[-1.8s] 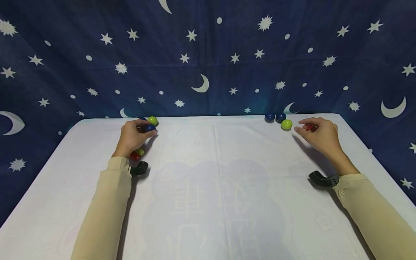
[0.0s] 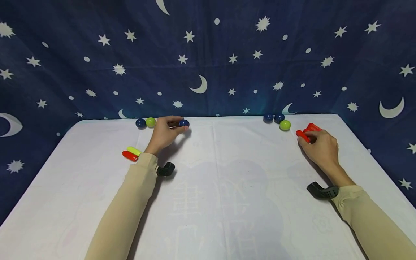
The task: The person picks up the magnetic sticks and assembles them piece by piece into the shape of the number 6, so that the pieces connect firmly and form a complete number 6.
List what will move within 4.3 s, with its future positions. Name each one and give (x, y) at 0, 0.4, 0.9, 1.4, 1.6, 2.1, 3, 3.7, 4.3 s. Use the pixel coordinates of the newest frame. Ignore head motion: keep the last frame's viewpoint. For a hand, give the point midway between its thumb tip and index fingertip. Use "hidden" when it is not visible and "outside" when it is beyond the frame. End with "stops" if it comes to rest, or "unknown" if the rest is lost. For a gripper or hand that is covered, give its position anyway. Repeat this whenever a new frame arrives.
dark blue magnetic ball: (184, 124) (196, 120) stops
red magnetic stick: (303, 136) (303, 136) (302, 136) (303, 135) (304, 132) (271, 124) (219, 117) (211, 118) (211, 119)
left hand: (186, 124) (196, 118) (200, 116) stops
right hand: (307, 136) (308, 136) (308, 136) (307, 135) (307, 132) (272, 124) (220, 116) (213, 118) (213, 117)

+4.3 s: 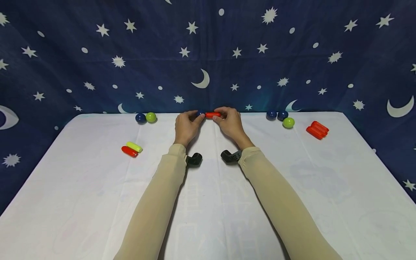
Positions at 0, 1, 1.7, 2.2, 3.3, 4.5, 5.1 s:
right hand: (215, 113) (216, 113) (216, 113) (216, 113) (242, 110) (290, 117) (290, 118)

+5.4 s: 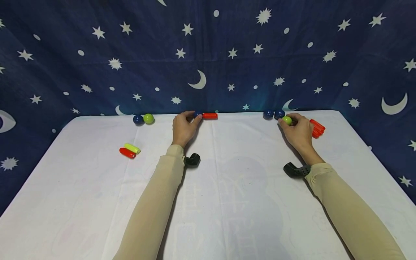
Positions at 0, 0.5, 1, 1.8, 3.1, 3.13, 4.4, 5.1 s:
lime green magnetic ball: (287, 121) (286, 121) (287, 120) (274, 113) (225, 113) stops
right hand: (287, 117) (287, 117) (287, 116) (273, 109) (224, 111) (224, 111) stops

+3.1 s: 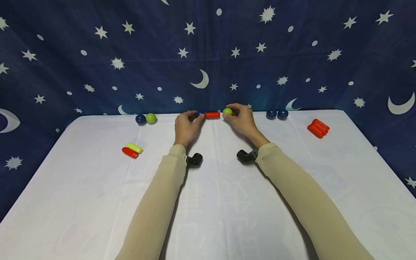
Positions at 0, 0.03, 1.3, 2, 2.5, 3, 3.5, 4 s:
left hand: (201, 113) (201, 113) (201, 113) (201, 113) (201, 113) (198, 111) (184, 111) (159, 119)

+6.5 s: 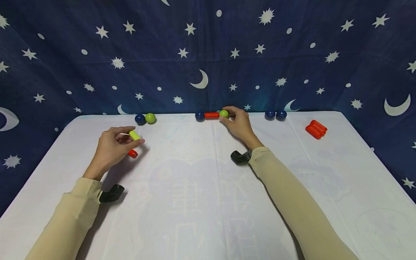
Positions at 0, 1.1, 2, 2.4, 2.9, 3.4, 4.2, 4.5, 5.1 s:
lime green magnetic stick: (135, 136) (185, 122) (198, 124) stops
left hand: (138, 135) (189, 121) (201, 123) (202, 122) (202, 122) (202, 121) (169, 107) (156, 106) (152, 112)

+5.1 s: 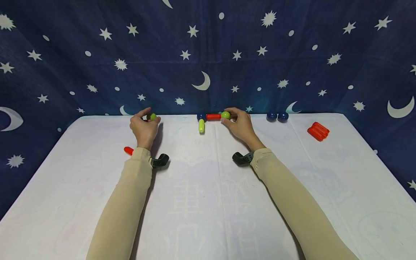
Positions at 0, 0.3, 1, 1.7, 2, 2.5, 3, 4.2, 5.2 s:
lime green magnetic ball: (152, 118) (152, 118) (157, 119) (164, 114) (173, 112) (187, 121) (194, 134) (201, 136) (201, 137)
left hand: (154, 113) (154, 113) (158, 116) (166, 111) (175, 110) (189, 120) (196, 135) (202, 138) (200, 134)

